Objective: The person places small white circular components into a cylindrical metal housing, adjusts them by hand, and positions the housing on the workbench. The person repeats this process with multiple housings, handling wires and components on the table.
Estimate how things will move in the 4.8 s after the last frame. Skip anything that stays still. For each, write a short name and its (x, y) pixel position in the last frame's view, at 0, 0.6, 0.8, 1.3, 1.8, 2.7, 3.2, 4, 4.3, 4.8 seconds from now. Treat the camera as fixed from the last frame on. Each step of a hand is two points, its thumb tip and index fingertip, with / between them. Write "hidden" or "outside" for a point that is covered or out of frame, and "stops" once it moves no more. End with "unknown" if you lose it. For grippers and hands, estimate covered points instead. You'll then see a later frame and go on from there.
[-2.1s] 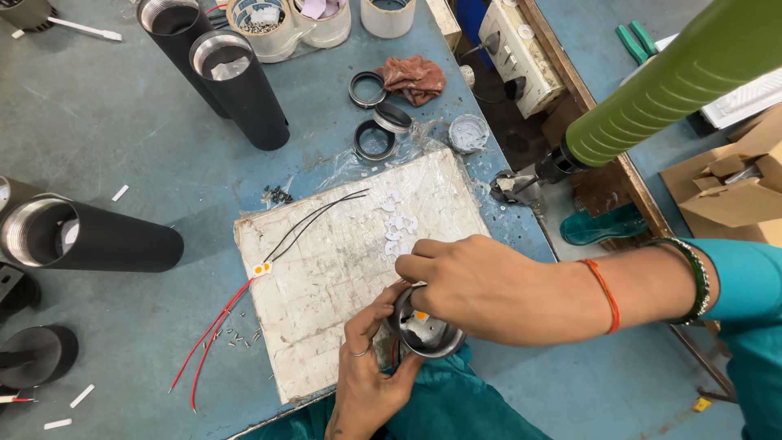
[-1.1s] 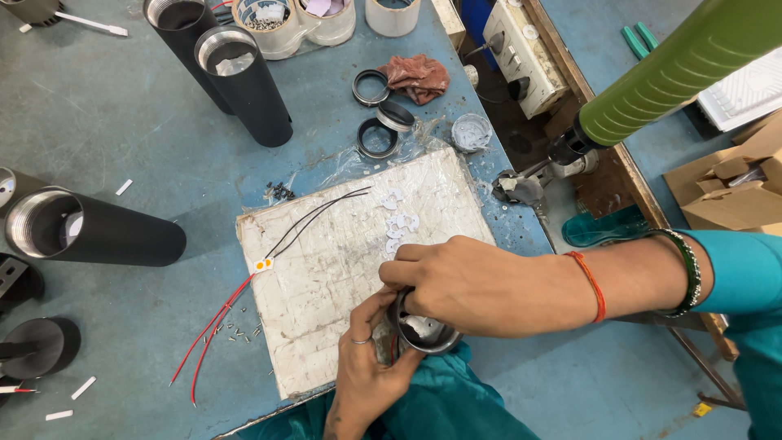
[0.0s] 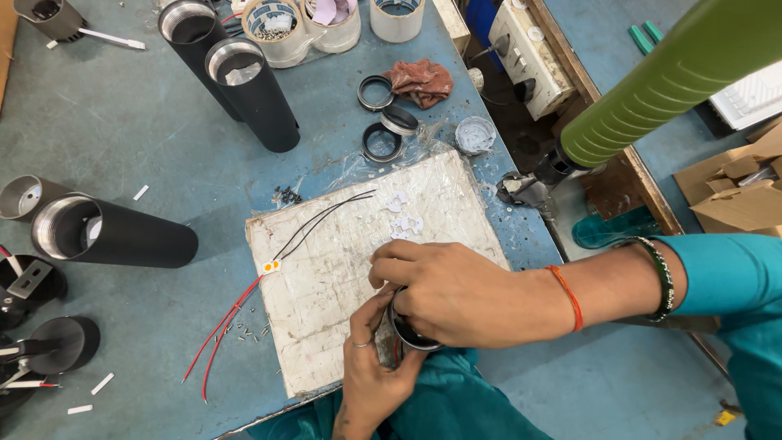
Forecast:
short dark metal housing with LED: (417, 323) (418, 317) (418, 315) (402, 306) stops
tall black cylindrical housing with LED: (117, 235) (117, 235) (117, 235) (117, 235) (105, 235) (189, 306) (187, 316) (150, 289) (155, 256) (162, 240)
left hand: (428, 342)/(386, 293) (433, 337)/(386, 291) (433, 339)/(384, 293) (401, 341)/(368, 282) (133, 243)/(30, 242) (200, 331)/(83, 320) (214, 347)/(89, 339) (193, 305)/(94, 280) (192, 263)/(107, 246) (209, 251)/(96, 234)
right hand: (415, 326)/(413, 310) (423, 313)/(418, 301) (431, 316)/(424, 301) (419, 256)/(410, 236) (443, 259)/(440, 247) (436, 260)/(433, 248) (436, 261)/(431, 251) (435, 260)/(431, 249) (443, 249)/(437, 241) (447, 238)/(445, 228)

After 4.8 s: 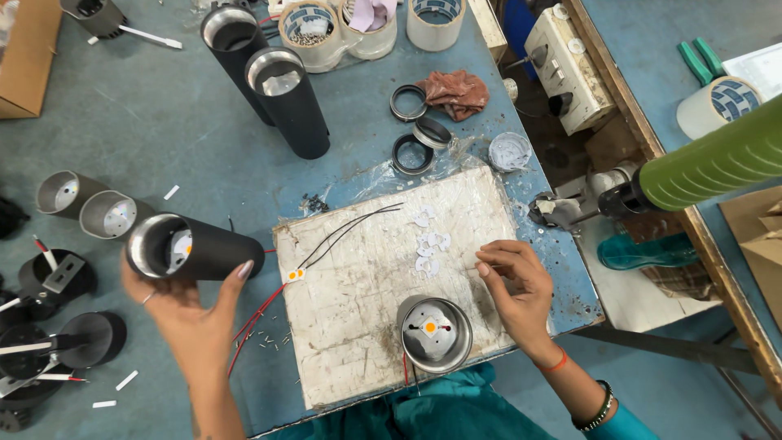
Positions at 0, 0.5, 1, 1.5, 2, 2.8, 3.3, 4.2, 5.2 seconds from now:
short dark metal housing with LED: (433, 331) (432, 332) (443, 344) (443, 349) (432, 346) (426, 342) (436, 351) (433, 350) (428, 347)
left hand: (242, 267)/(136, 247) (458, 366)/(382, 307) (447, 363)/(403, 324) (454, 368)/(403, 333) (453, 366)/(398, 333) (450, 358)/(394, 332) (457, 368)/(404, 341) (453, 366)/(400, 339) (450, 363)/(395, 333)
right hand: (482, 266)/(480, 256) (478, 356)/(466, 334) (473, 338)/(446, 322) (470, 368)/(458, 345) (452, 374)/(442, 348) (454, 376)/(447, 353) (455, 372)/(445, 353) (447, 374)/(438, 352) (449, 372)/(443, 366)

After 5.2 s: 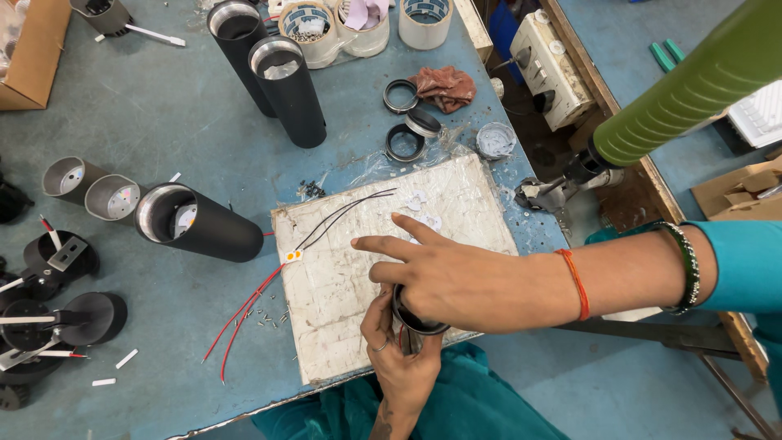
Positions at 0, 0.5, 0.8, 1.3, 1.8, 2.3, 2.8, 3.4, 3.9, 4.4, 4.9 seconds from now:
short dark metal housing with LED: (420, 309) (432, 311) (430, 311) (429, 310) (421, 300) (419, 297) (420, 297) (413, 300) (413, 300) (413, 300) (410, 295)
small white circular plastic component: hidden hidden hidden hidden hidden hidden hidden (387, 313) (406, 289) (408, 298) (404, 296)
left hand: (441, 321)/(388, 293) (445, 319)/(399, 294) (445, 320)/(396, 296) (443, 321)/(394, 297) (440, 315)/(388, 289) (430, 313)/(387, 274) (437, 320)/(381, 277) (394, 327)/(392, 323) (383, 323)/(374, 302) (405, 335)/(367, 289) (415, 327)/(371, 281)
right hand: (438, 311)/(432, 307) (457, 301)/(443, 290) (452, 304)/(442, 290) (448, 305)/(435, 289) (436, 212)/(427, 200) (418, 210)/(422, 181) (437, 215)/(422, 184) (423, 342)/(379, 304) (431, 307)/(395, 270) (432, 305)/(404, 286) (428, 302)/(389, 286)

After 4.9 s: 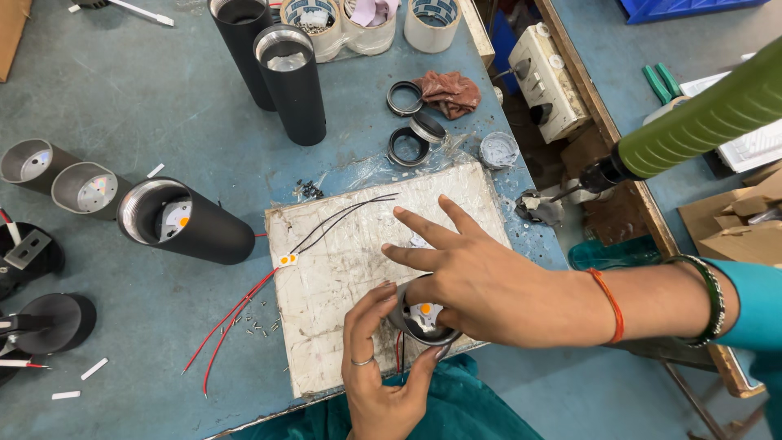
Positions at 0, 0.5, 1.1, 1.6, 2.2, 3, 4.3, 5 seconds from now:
small white circular plastic component: (426, 315) (423, 313) (425, 301) (424, 303) (421, 305) (418, 300) (431, 294) (439, 302)
left hand: (435, 347)/(392, 298) (434, 344)/(393, 300) (437, 339)/(392, 295) (440, 337)/(395, 297) (436, 341)/(395, 298) (436, 337)/(393, 297) (414, 331)/(417, 315) (414, 339)/(422, 321)
right hand: (451, 322)/(410, 303) (445, 320)/(413, 299) (444, 305)/(413, 278) (450, 304)/(417, 287) (445, 305)/(420, 289) (440, 309)/(421, 285) (473, 347)/(447, 302) (462, 355)/(432, 287)

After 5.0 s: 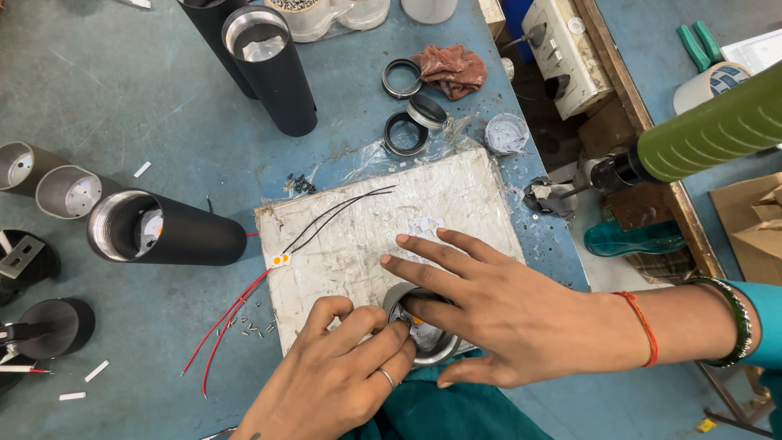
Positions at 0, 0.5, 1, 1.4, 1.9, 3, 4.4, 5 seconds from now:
small white circular plastic component: (423, 329) (416, 321) (420, 323) (420, 325) (419, 324) (428, 329) (414, 329) (403, 339)
left hand: (394, 371)/(403, 350) (388, 371)/(401, 348) (385, 376)/(396, 357) (382, 378)/(391, 363) (386, 376)/(385, 366) (386, 378)/(390, 368) (448, 354)/(373, 280) (429, 345)/(370, 294)
right hand: (445, 391)/(415, 313) (450, 398)/(429, 325) (453, 398)/(433, 332) (458, 396)/(437, 331) (455, 394)/(439, 336) (467, 379)/(458, 343) (437, 348)/(427, 313) (432, 341)/(425, 318)

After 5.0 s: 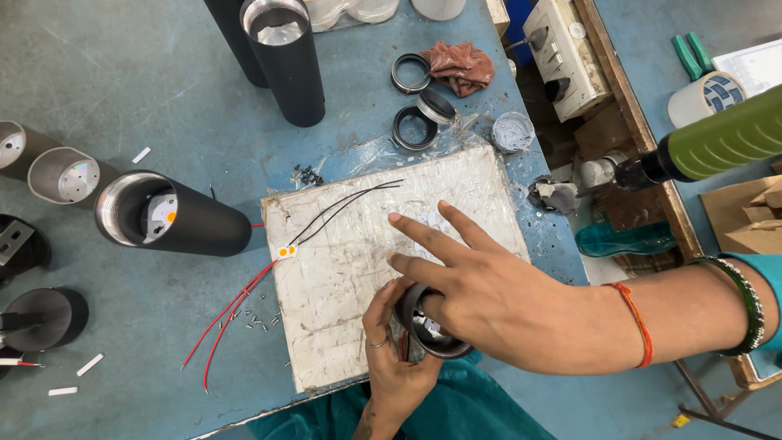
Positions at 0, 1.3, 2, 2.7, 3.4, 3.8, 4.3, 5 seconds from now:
left hand: (447, 337)/(390, 285) (445, 336)/(403, 288) (444, 334)/(404, 289) (443, 336)/(403, 290) (447, 335)/(403, 289) (446, 335)/(404, 290) (449, 336)/(406, 290) (458, 345)/(403, 283)
right hand: (464, 329)/(455, 306) (466, 322)/(470, 319) (459, 316)/(452, 306) (474, 313)/(460, 303) (456, 327)/(453, 312) (463, 317)/(457, 305) (468, 320)/(459, 310) (472, 350)/(443, 319)

